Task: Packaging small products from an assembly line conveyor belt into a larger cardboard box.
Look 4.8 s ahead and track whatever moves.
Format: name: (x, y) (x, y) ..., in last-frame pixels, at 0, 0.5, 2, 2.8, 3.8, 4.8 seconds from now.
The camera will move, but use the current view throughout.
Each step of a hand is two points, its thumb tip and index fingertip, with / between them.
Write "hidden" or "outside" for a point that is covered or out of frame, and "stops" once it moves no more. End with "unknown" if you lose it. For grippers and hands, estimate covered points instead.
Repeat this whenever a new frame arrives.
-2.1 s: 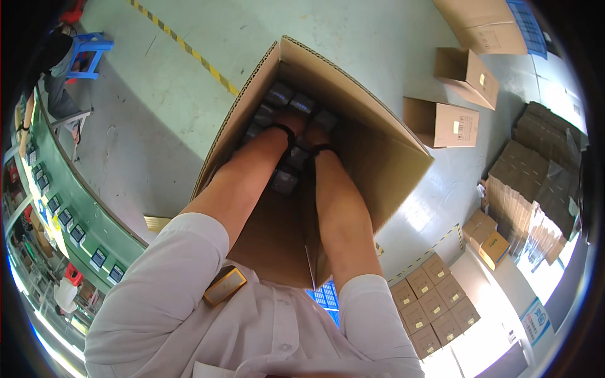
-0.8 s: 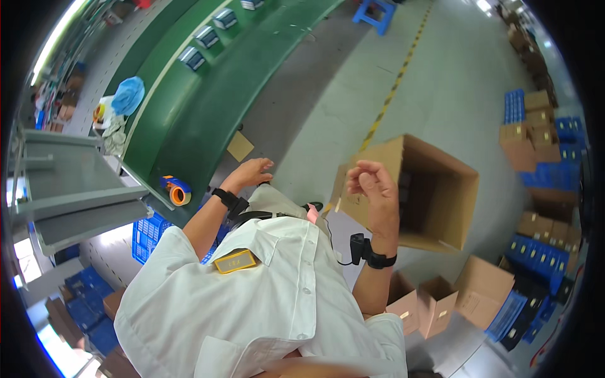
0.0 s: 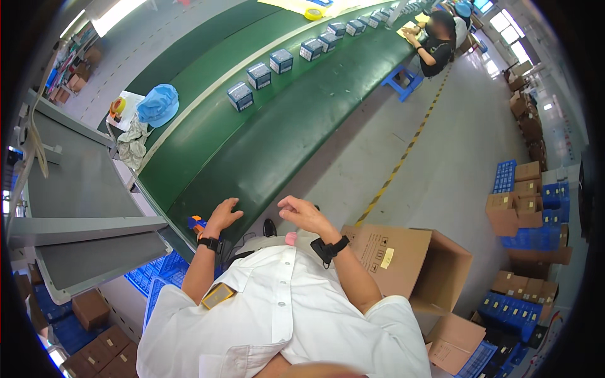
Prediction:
row of three small blue product boxes: (259, 76) (259, 76) (248, 85) (272, 134) (401, 209) (434, 273)
left hand: (241, 214)/(237, 200) (227, 172)/(211, 151) (239, 108)/(228, 88) (264, 166)/(250, 138) (364, 199)/(397, 188) (427, 260)/(437, 261)
right hand: (282, 212)/(281, 205) (285, 160)/(283, 153) (256, 98)/(247, 82) (282, 149)/(270, 129) (380, 234)/(402, 220) (426, 284)/(436, 282)

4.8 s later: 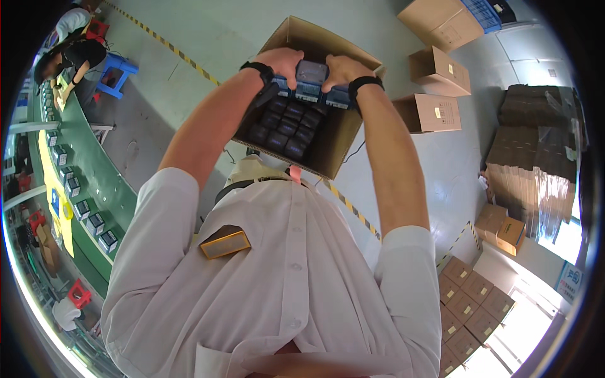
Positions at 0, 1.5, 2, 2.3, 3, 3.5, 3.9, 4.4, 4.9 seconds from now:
row of three small blue product boxes: (310, 78) (279, 91) (297, 93) hidden hidden hidden hidden hidden hidden
row of three small blue product boxes: (95, 224) (95, 224) (95, 224) (95, 224) (95, 224) (95, 224) (107, 241) (110, 241) (114, 245)
left hand: (290, 86)/(297, 64) (269, 111)/(273, 111) (284, 99)/(284, 97) (293, 82)/(297, 60) (191, 249)/(183, 246) (165, 267)/(156, 274) (135, 255)/(125, 269) (130, 242)/(119, 256) (134, 245)/(121, 257)
right hand: (327, 89)/(330, 68) (294, 85)/(294, 75) (366, 155)/(362, 140) (309, 165)/(298, 153) (174, 222)/(173, 217) (133, 226)/(130, 226) (95, 217)/(91, 226) (112, 225)/(107, 242) (121, 230)/(112, 240)

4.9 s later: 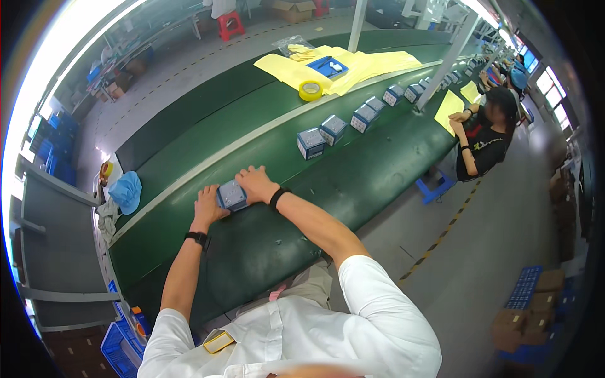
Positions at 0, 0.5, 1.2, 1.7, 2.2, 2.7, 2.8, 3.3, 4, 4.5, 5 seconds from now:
row of three small blue product boxes: (232, 196) (219, 271) outside outside outside outside outside outside outside hidden hidden
left hand: (226, 218)/(216, 188) (214, 282)/(212, 254) outside outside outside outside outside outside (278, 366)/(290, 359) (217, 324)/(223, 313) (206, 324)/(209, 312)
right hand: (249, 204)/(240, 183) (237, 279)/(234, 259) outside outside outside outside outside outside unknown

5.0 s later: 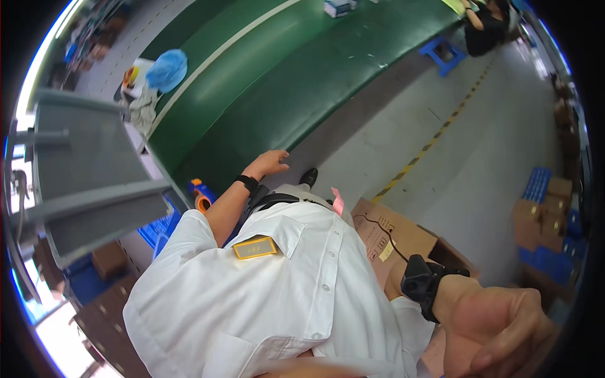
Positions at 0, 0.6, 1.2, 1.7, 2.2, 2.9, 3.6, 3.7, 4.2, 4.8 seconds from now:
left hand: (286, 168)/(286, 156) (261, 230)/(255, 219) (251, 216)/(245, 202) (252, 186)/(247, 160) (248, 179)/(246, 153) (243, 179)/(243, 152) (245, 174)/(242, 155) (244, 174)/(241, 156) (246, 167)/(237, 155) (251, 157)/(244, 151)

